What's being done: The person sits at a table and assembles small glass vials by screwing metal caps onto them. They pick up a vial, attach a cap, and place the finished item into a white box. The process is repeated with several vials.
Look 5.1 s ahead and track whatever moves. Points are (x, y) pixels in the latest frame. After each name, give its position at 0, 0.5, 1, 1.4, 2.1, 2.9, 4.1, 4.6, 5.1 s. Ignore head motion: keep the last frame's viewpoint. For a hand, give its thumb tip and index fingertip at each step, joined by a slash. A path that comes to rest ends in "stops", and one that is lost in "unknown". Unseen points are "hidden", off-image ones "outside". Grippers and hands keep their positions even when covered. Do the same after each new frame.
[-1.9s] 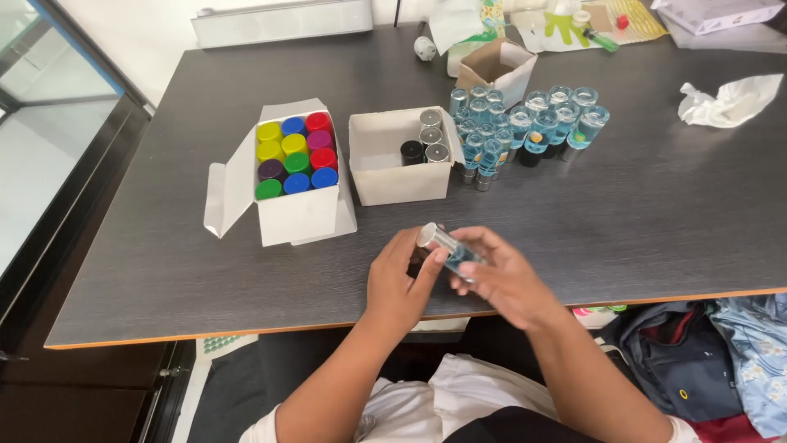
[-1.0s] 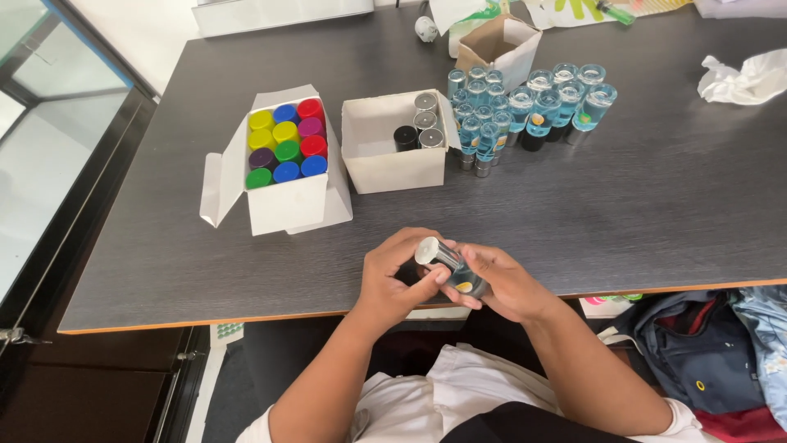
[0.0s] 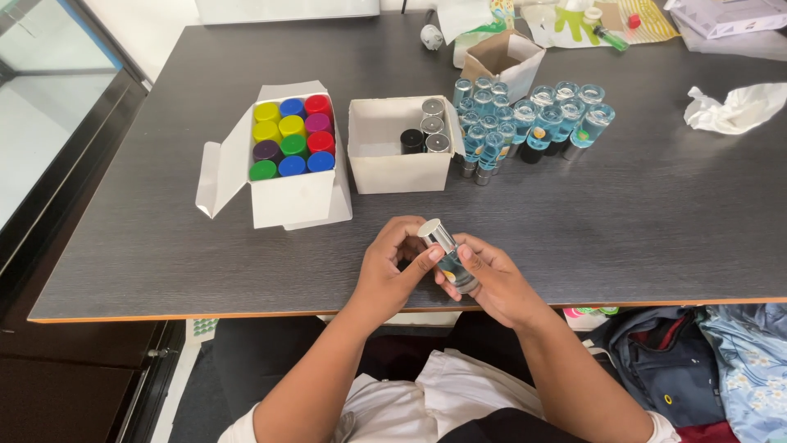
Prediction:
silver metal cap: (435, 235) (440, 239) (433, 240) (437, 241) (427, 240) (395, 241) (399, 270) (399, 263) (393, 262)
left hand: (444, 248)/(437, 241) (441, 251)/(440, 244) (452, 259)/(439, 237) (446, 260)/(455, 231) (428, 250)/(415, 199) (410, 232)/(420, 220) (439, 265)/(442, 250) (433, 260)/(446, 245) (429, 256)/(435, 233)
right hand: (462, 246)/(434, 251) (470, 245)/(433, 248) (460, 254)/(429, 251) (468, 249)/(431, 254) (460, 254)/(426, 246) (447, 278)/(447, 245) (451, 265)/(430, 256) (446, 272)/(429, 249) (445, 265)/(446, 251)

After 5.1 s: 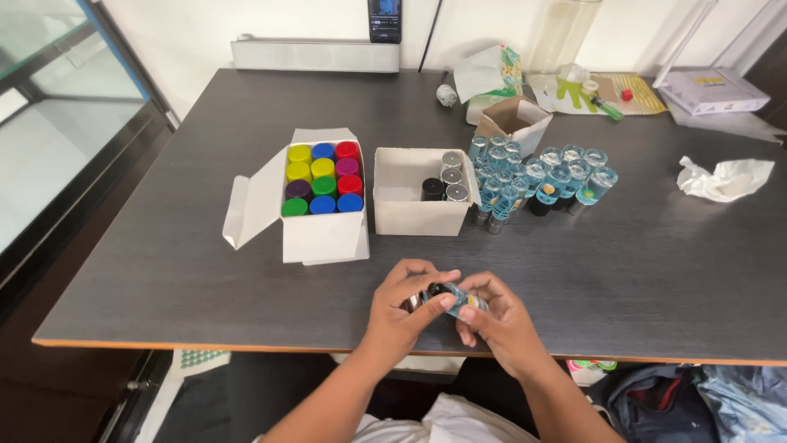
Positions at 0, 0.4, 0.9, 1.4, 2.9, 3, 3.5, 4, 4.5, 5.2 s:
left hand: (450, 298)/(455, 275) (450, 291)/(455, 275) (446, 284)/(452, 269) (442, 277)/(442, 276) (434, 272)/(437, 274) (433, 271)/(435, 267) (439, 276)/(436, 277) (432, 278)/(435, 274) (437, 278)/(439, 275) (431, 273)/(439, 278)
right hand: (462, 307)/(461, 293) (458, 314)/(457, 285) (480, 300)/(465, 290) (467, 311)/(460, 281) (469, 307)/(445, 289) (471, 302)/(446, 288) (469, 310)/(459, 267) (468, 305)/(457, 285) (464, 317)/(457, 275) (463, 317)/(450, 306)

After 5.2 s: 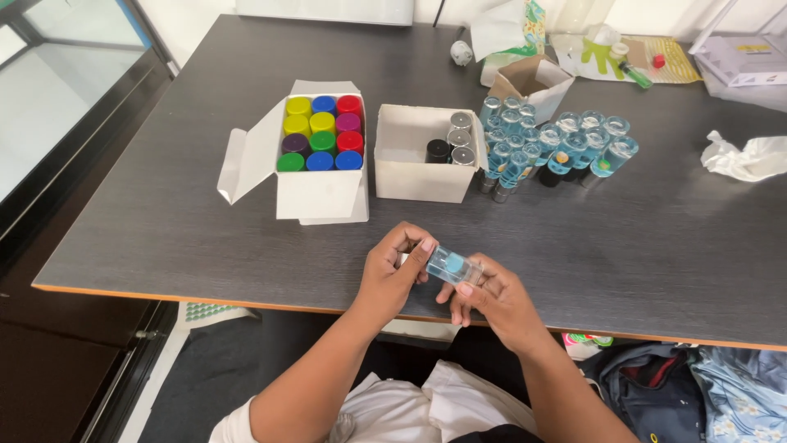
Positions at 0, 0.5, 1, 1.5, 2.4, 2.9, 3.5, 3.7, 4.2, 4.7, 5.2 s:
right hand: (461, 286)/(449, 274) (464, 276)/(452, 250) (463, 285)/(458, 245) (464, 281)/(462, 266) (458, 283)/(453, 252) (485, 254)/(452, 284) (468, 282)/(464, 240) (467, 277)/(458, 245) (479, 263)/(463, 264) (469, 280)/(461, 255) (481, 265)/(459, 277)

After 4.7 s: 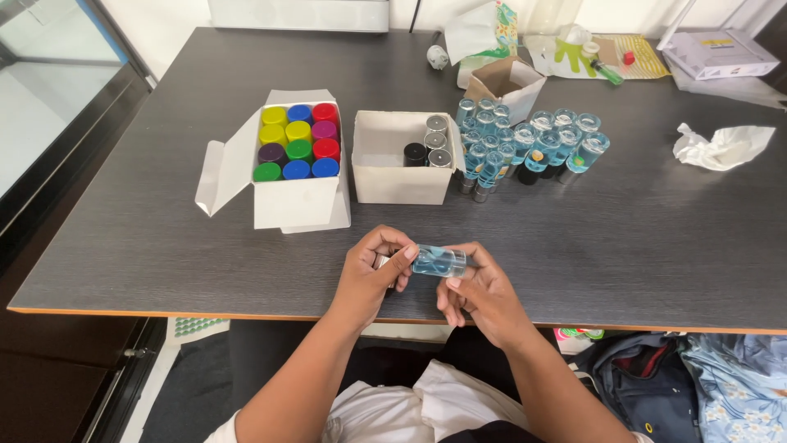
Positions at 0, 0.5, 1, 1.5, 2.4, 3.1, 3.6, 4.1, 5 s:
left hand: (416, 247)/(415, 249) (415, 249)/(414, 249) (414, 244)/(415, 246) (409, 243)/(411, 248) (402, 239)/(404, 244) (405, 243)/(404, 243) (409, 248)/(407, 247) (407, 243)/(406, 244) (414, 250)/(411, 248)
right hand: (450, 281)/(442, 256) (461, 265)/(440, 278) (449, 279)/(439, 244) (448, 281)/(435, 283) (440, 288)/(429, 257) (446, 279)/(438, 245) (453, 273)/(436, 259) (445, 284)/(434, 254) (444, 285)/(433, 249)

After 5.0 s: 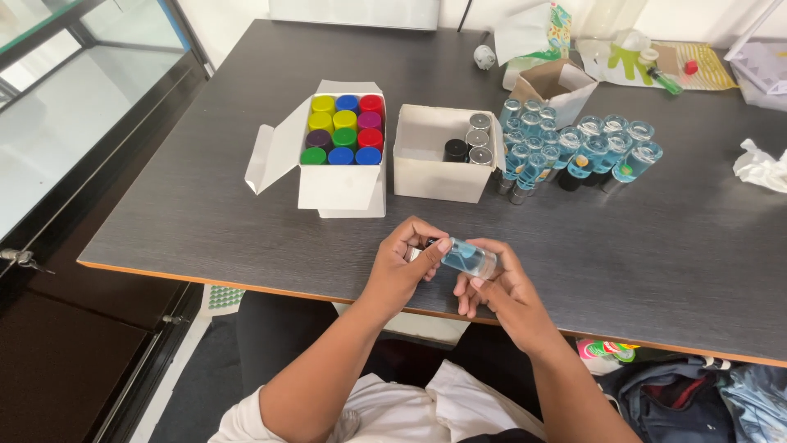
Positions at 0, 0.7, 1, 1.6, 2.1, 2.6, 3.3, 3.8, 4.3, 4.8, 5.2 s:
right hand: (476, 279)/(468, 242) (477, 274)/(463, 255) (490, 265)/(461, 274) (476, 282)/(470, 244) (482, 271)/(458, 262) (473, 277)/(465, 243) (477, 270)/(473, 242) (484, 265)/(470, 259) (478, 273)/(473, 243) (478, 272)/(477, 254) (478, 275)/(475, 242)

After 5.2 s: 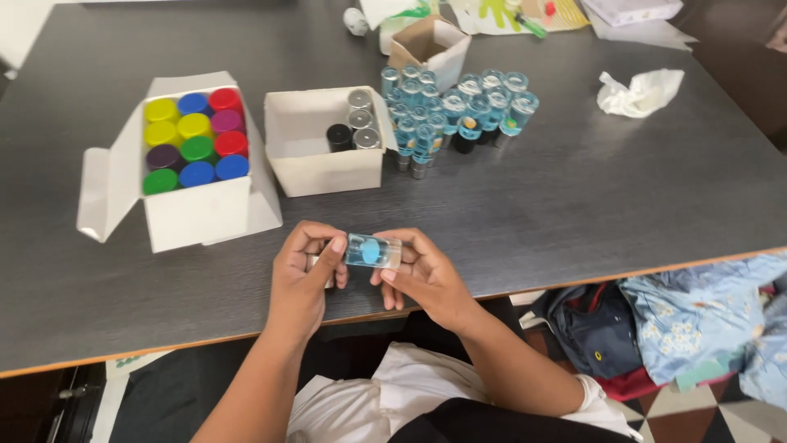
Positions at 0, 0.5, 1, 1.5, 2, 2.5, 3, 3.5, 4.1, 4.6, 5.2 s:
silver metal cap: (315, 262) (313, 264) (314, 265) (312, 262) (311, 263) (311, 263) (310, 265) (291, 240) (306, 239) (327, 248) (344, 242)
left hand: (341, 238)/(343, 235) (341, 239)/(345, 240) (345, 241)/(346, 246) (340, 237)/(343, 245) (340, 239)/(343, 248) (341, 238)/(343, 245) (342, 241)/(344, 240) (292, 230)/(291, 209) (293, 241)/(318, 217) (316, 250)/(341, 222) (336, 255)/(347, 204)
right hand: (387, 272)/(377, 236) (380, 274)/(374, 250) (380, 276)/(379, 280) (383, 273)/(376, 256) (384, 279)/(371, 236) (389, 271)/(370, 242) (392, 265)/(370, 240) (390, 269)/(368, 245) (382, 272)/(374, 250) (376, 281)/(372, 253) (381, 274)/(378, 244)

